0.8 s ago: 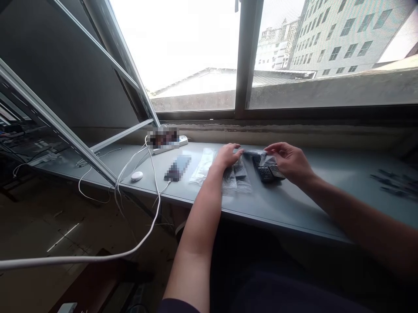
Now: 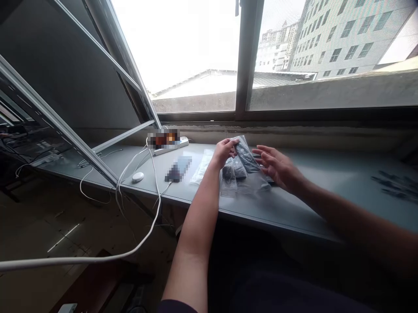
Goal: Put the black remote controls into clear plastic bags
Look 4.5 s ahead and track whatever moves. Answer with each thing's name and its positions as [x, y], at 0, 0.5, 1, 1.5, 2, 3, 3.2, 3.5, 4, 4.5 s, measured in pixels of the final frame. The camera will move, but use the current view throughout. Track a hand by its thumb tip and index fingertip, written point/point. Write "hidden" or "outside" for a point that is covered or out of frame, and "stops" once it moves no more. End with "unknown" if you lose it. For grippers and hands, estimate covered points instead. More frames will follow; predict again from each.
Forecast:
black remote control: [249, 163] [258, 162] [261, 167] [261, 167] [261, 167] [262, 167] [262, 167] [263, 168] [262, 167] [260, 165]
clear plastic bag: [251, 166] [258, 162] [265, 172] [265, 172] [262, 169] [259, 164] [259, 164] [259, 163] [256, 159] [249, 154]
left hand: [242, 138]/[236, 143] [249, 140]/[246, 143] [251, 140]/[250, 149] [251, 140]/[248, 152] [253, 142]/[246, 157] [251, 141]/[246, 157] [252, 143]/[243, 158] [252, 143]/[244, 157] [252, 142]/[246, 157] [245, 137]/[240, 151]
right hand: [259, 154]/[256, 149] [256, 159]/[253, 164] [253, 163]/[254, 168] [253, 164]/[253, 168] [254, 164]/[253, 168] [257, 164]/[254, 165] [256, 164]/[253, 167] [254, 165]/[255, 165] [255, 162]/[254, 164] [255, 162]/[254, 164]

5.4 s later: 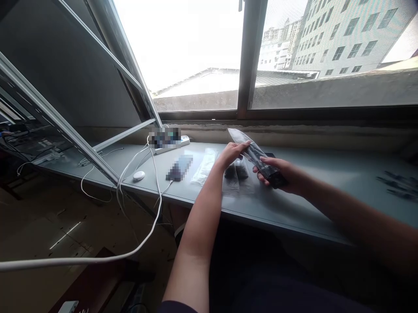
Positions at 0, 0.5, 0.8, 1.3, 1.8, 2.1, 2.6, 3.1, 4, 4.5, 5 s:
black remote control: [266, 166] [267, 167] [268, 168] [275, 157] [276, 156] [274, 159] [273, 160] [275, 157] [274, 160] [273, 160] [278, 158]
clear plastic bag: [250, 150] [247, 148] [229, 137] [235, 140] [234, 139] [237, 140] [237, 141] [235, 138] [237, 146] [239, 141] [236, 141]
left hand: [254, 140]/[248, 154] [253, 140]/[249, 153] [232, 130]/[235, 138] [238, 131]/[241, 136] [238, 133]/[240, 141] [238, 133]/[242, 140] [220, 132]/[222, 136] [224, 139]/[223, 136] [229, 134]/[231, 126] [221, 130]/[232, 132] [221, 137]/[223, 130]
right hand: [259, 160]/[256, 163] [259, 159]/[256, 162] [258, 160]/[252, 164] [266, 151]/[260, 148] [268, 150]/[261, 145] [264, 154]/[257, 151] [262, 156]/[258, 152] [263, 154]/[261, 147] [265, 152]/[254, 151] [266, 151]/[255, 152] [269, 149]/[262, 153]

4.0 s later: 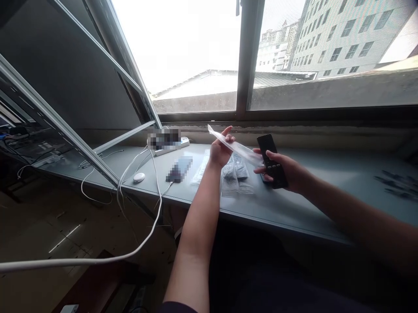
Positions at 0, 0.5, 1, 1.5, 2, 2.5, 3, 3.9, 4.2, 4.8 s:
clear plastic bag: [236, 147] [238, 142] [235, 142] [224, 144] [224, 145] [239, 140] [220, 145] [205, 168] stops
left hand: [228, 135]/[230, 127] [220, 132]/[231, 133] [220, 138]/[222, 132] [211, 135]/[213, 139] [211, 136]/[216, 138] [221, 129]/[232, 131] [215, 137]/[215, 137] [270, 142]/[265, 148] [250, 135]/[252, 142] [231, 140]/[233, 147]
right hand: [264, 153]/[253, 152] [265, 151]/[254, 153] [268, 150]/[261, 154] [262, 154]/[251, 152] [262, 156]/[249, 154] [266, 150]/[257, 150] [265, 152]/[259, 155] [271, 145]/[257, 156] [269, 149]/[258, 152] [268, 150]/[256, 152]

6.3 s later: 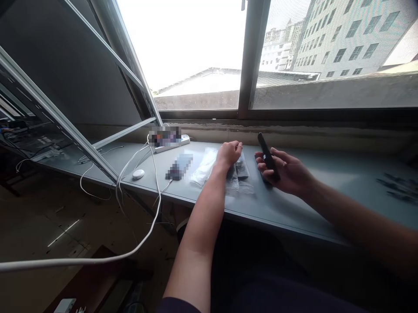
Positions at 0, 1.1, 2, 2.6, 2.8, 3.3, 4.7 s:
right hand: [270, 151]/[259, 150] [268, 155]/[259, 152] [270, 151]/[258, 152] [269, 151]/[258, 151] [270, 152]/[260, 149] [266, 155]/[261, 152] [256, 164]/[256, 159]

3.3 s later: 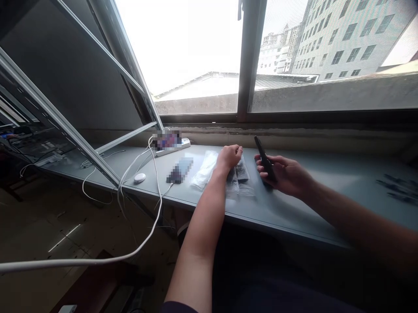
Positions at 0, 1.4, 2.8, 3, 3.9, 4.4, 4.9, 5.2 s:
black remote control: [265, 160] [259, 161] [258, 174] [255, 177] [255, 174] stops
left hand: [242, 147]/[241, 156] [242, 147]/[241, 156] [242, 148]/[241, 156] [242, 148]/[241, 156] [241, 149]/[241, 155] [244, 156]/[243, 157] [245, 158]/[243, 157] [244, 154]/[242, 158]
right hand: [265, 157]/[260, 155] [255, 167]/[256, 162] [256, 168]/[251, 166] [254, 171]/[252, 170] [249, 181]/[244, 172] [248, 182]/[244, 172] [248, 185]/[243, 185] [252, 177]/[249, 179]

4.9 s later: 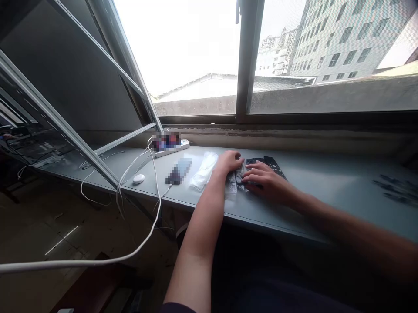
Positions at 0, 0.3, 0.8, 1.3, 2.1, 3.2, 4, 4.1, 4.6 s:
black remote control: [240, 173] [243, 173] [251, 164] [254, 164] [263, 170] [262, 171] [263, 172] [263, 171] [265, 174]
clear plastic bag: [242, 177] [243, 175] [253, 165] [256, 167] [265, 175] [261, 171] [260, 167] [259, 165] [257, 163]
left hand: [244, 159]/[241, 158] [243, 155]/[241, 159] [245, 148]/[242, 159] [243, 138]/[242, 144] [255, 143]/[256, 153] [254, 143]/[252, 157] [255, 144]/[251, 156] [254, 143]/[250, 156] [258, 145]/[254, 158]
right hand: [246, 186]/[241, 186] [250, 178]/[247, 180] [263, 162]/[261, 165] [267, 159]/[261, 150] [254, 167]/[251, 168] [255, 167]/[252, 167] [255, 166]/[254, 168] stops

